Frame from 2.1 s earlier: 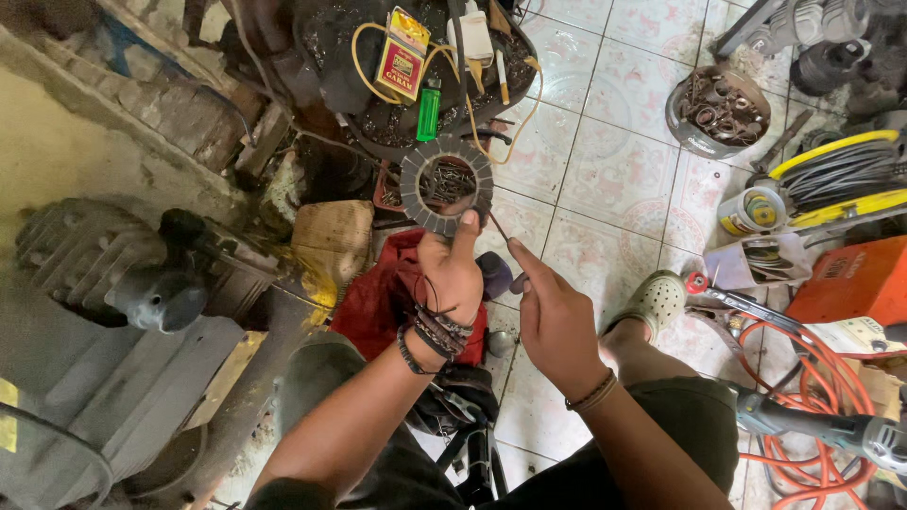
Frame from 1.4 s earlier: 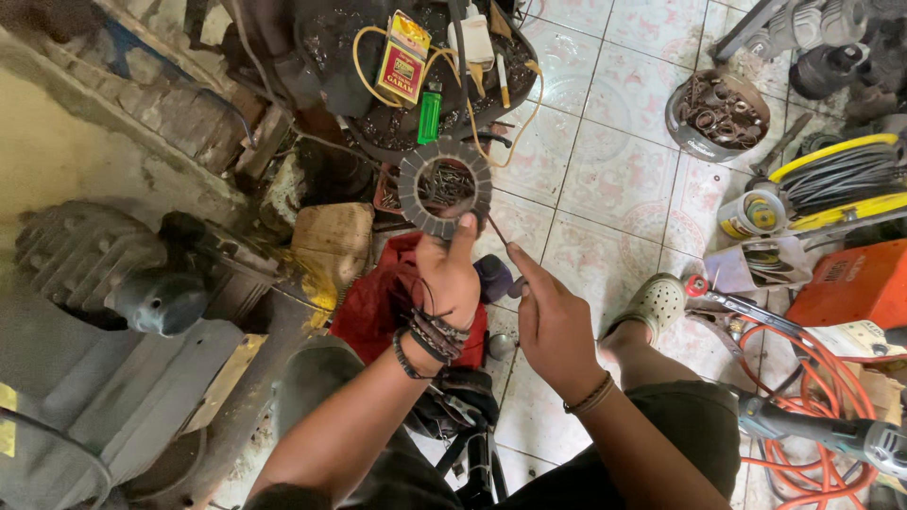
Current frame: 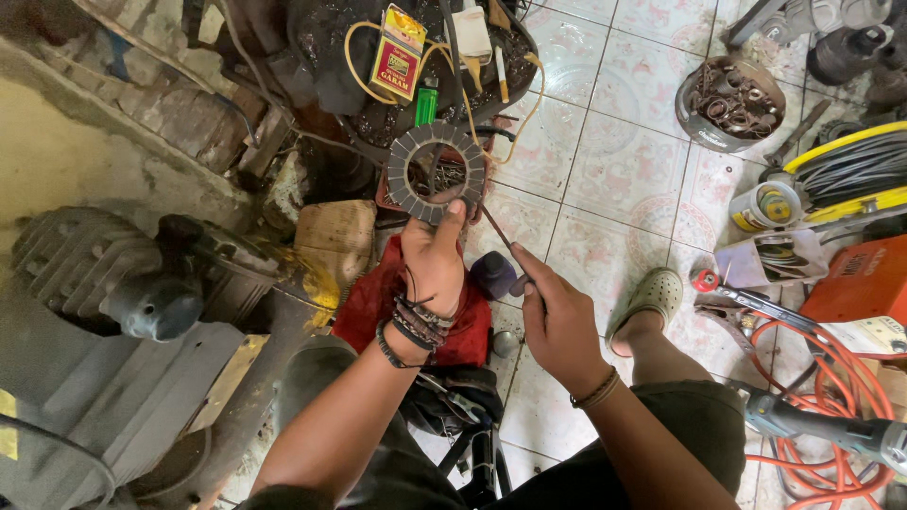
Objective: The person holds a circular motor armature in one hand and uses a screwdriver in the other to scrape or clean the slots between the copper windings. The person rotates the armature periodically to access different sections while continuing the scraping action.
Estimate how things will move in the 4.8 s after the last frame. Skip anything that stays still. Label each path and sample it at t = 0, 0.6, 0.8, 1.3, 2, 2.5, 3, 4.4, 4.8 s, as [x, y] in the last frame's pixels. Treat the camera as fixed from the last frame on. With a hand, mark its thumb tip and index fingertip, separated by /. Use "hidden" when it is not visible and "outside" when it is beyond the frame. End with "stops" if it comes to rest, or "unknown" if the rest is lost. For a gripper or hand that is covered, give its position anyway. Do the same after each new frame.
grey slotted ring disc: [437, 173] [445, 179] [443, 179] [434, 185] [479, 180] [478, 180] [464, 179] [433, 166] [446, 170]
thin dark hacksaw blade: [522, 258] [524, 258] [521, 261] [513, 263] [567, 266] [562, 255] [535, 255] [533, 258] [543, 255]
left hand: [454, 199]/[459, 188] [465, 209]/[476, 203] [467, 206]/[472, 195] [458, 204]/[464, 200] [481, 211]/[489, 193] [495, 216]/[502, 200] [483, 209]/[489, 200] [455, 194]/[459, 181] [460, 200]/[466, 189]
right hand: [536, 288]/[517, 247] [536, 286]/[519, 243] [534, 291]/[514, 246] [528, 297]/[507, 252] [569, 282]/[563, 250] [572, 273]/[557, 231] [545, 277]/[529, 235] [547, 282]/[528, 241] [562, 274]/[535, 237]

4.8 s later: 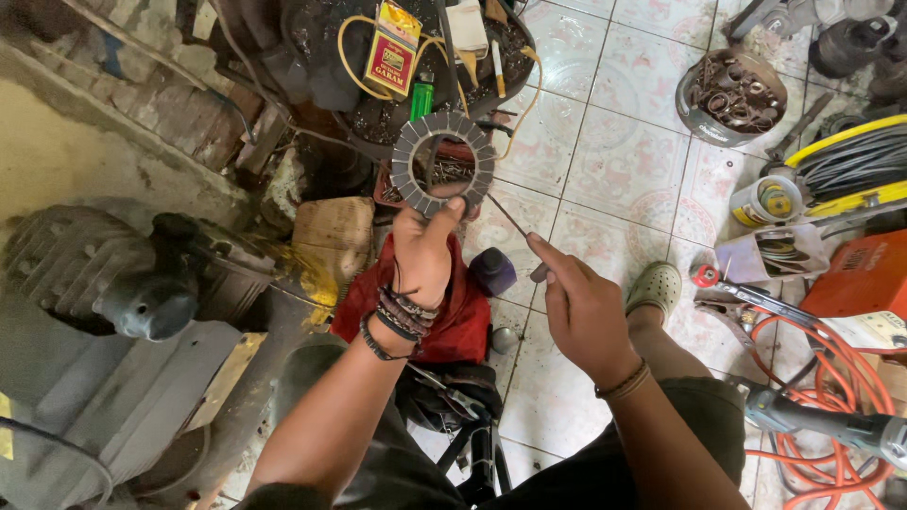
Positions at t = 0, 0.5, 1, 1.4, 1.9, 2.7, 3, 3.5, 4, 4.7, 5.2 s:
grey slotted ring disc: [442, 166] [452, 170] [453, 172] [473, 180] [438, 162] [450, 180] [427, 173] [440, 163] [469, 176] [474, 177] [461, 175]
thin dark hacksaw blade: [540, 252] [539, 254] [535, 253] [539, 251] [542, 255] [527, 254] [522, 260] [551, 256] [577, 269] [545, 254] [535, 257]
left hand: [456, 197]/[462, 185] [462, 200]/[473, 190] [463, 201]/[475, 192] [479, 213]/[489, 203] [455, 192]/[462, 180] [473, 209]/[473, 190] [456, 195]/[461, 181] [455, 201]/[462, 185] [478, 214]/[489, 201] [481, 214]/[491, 199] [482, 208]/[488, 191]
right hand: [559, 271]/[532, 234] [557, 278]/[530, 240] [554, 278]/[525, 239] [557, 272]/[529, 234] [558, 274]/[534, 237] [539, 282]/[519, 237] [539, 289]/[517, 244] [559, 276]/[547, 235] [576, 281]/[573, 247] [557, 277]/[537, 238] [552, 283]/[527, 243]

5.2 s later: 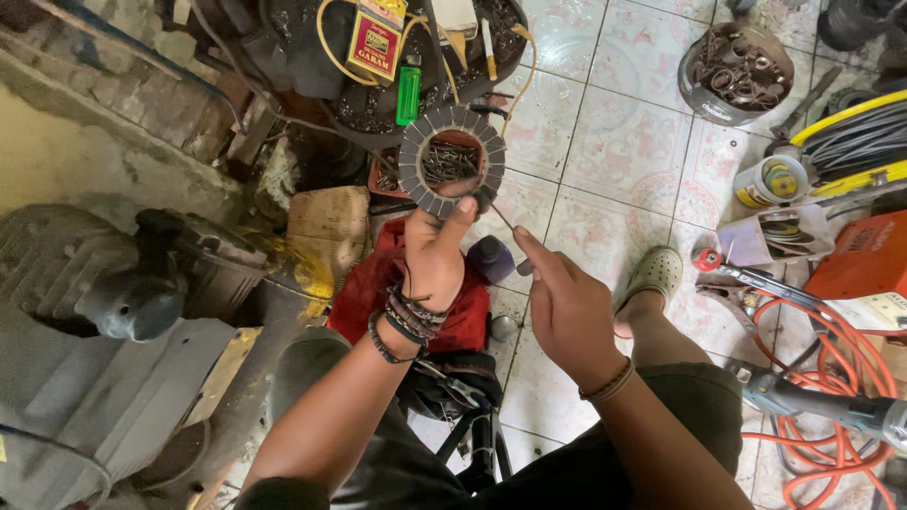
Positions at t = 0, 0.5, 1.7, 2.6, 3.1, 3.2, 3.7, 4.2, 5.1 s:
grey slotted ring disc: [451, 163] [440, 165] [424, 152] [410, 153] [442, 160] [451, 161] [512, 195] [541, 224] [537, 225]
thin dark hacksaw blade: [529, 246] [526, 245] [526, 248] [535, 249] [548, 248] [549, 245] [595, 248] [612, 254] [610, 253]
left hand: [473, 197]/[479, 179] [466, 196]/[471, 174] [448, 186]/[451, 169] [429, 184]/[434, 167] [458, 190]/[469, 176] [469, 195]/[479, 177] [514, 228]/[526, 217] [528, 254]/[535, 250] [527, 272]/[533, 256]
right hand: [546, 273]/[521, 233] [543, 270]/[523, 228] [539, 270]/[517, 232] [549, 272]/[527, 228] [553, 266]/[542, 222] [556, 266]/[548, 222] [584, 250]/[620, 198] [599, 248]/[642, 198] [595, 248]/[638, 198]

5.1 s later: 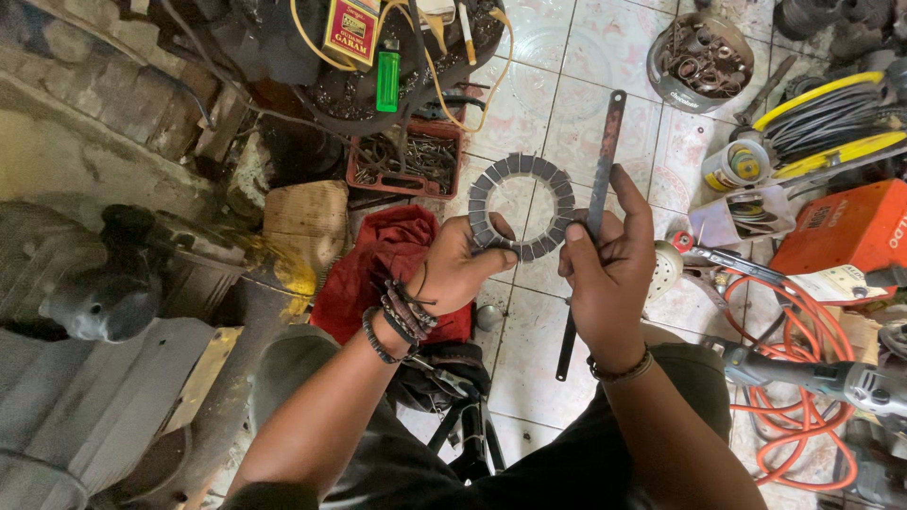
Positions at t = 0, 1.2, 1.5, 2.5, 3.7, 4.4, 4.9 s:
grey slotted ring disc: [520, 208] [482, 175] [466, 164] [464, 163] [458, 167] [453, 164] [449, 160]
thin dark hacksaw blade: [592, 232] [562, 234] [521, 238] [522, 239] [517, 237] stops
left hand: [512, 255]/[517, 239] [475, 212]/[467, 201] [467, 206]/[456, 194] [464, 203]/[455, 193] [457, 208]/[447, 198] [451, 206]/[441, 196] [441, 202]/[432, 191]
right hand: [578, 228]/[618, 177] [564, 249]/[555, 204] [542, 262]/[511, 225] [542, 267]/[511, 225] [541, 266]/[508, 226] [537, 263]/[505, 223] [534, 264]/[504, 223]

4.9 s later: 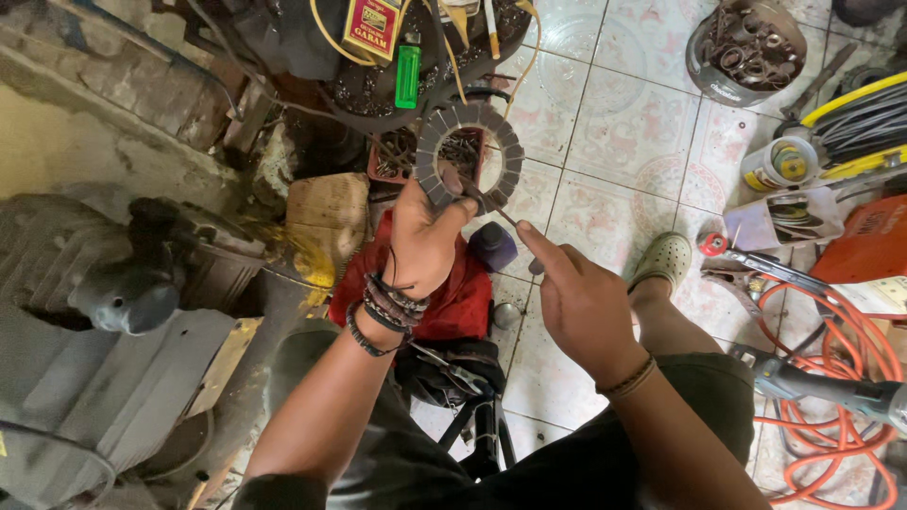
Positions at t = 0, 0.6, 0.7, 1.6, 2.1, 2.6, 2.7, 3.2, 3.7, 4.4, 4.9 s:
grey slotted ring disc: [469, 159] [471, 160] [464, 156] [472, 165] [464, 161] [449, 148] [451, 152] [447, 150] [469, 164] [454, 160] [428, 145]
left hand: [460, 201]/[451, 191] [468, 200]/[459, 190] [457, 195]/[447, 182] [468, 206]/[458, 195] [464, 205]/[454, 193] [448, 192]/[437, 183] [453, 192]/[440, 184] [453, 190]/[441, 180] [470, 207]/[459, 195] [459, 203]/[446, 191] [431, 183]/[418, 177]

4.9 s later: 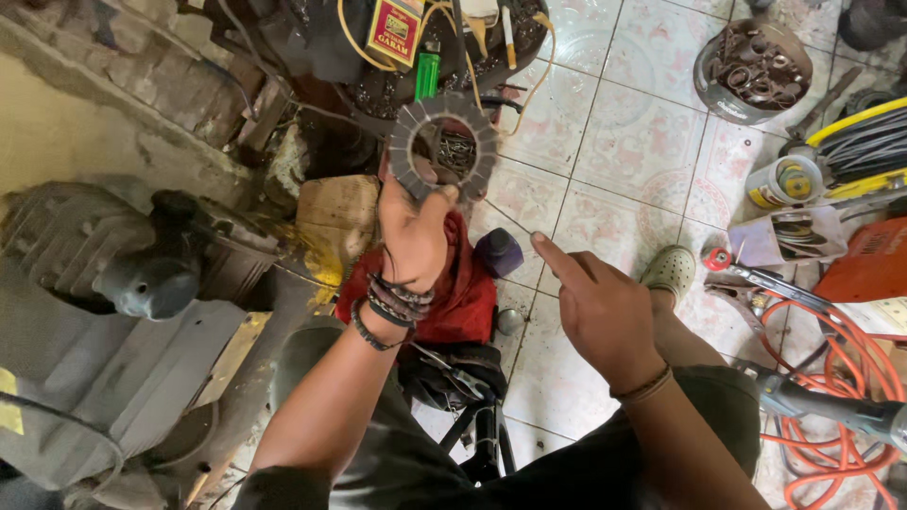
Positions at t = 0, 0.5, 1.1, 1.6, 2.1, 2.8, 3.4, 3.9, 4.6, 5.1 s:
grey slotted ring disc: [444, 149] [453, 147] [457, 150] [465, 156] [470, 163] [422, 137] [463, 155] [479, 164] [475, 162] [418, 136]
left hand: [445, 186]/[433, 180] [452, 184]/[440, 173] [457, 188]/[445, 178] [465, 195]/[454, 183] [472, 203]/[462, 192] [427, 181]/[410, 169] [456, 191]/[445, 181] [474, 203]/[466, 191] [475, 204]/[464, 192] [424, 178]/[408, 172]

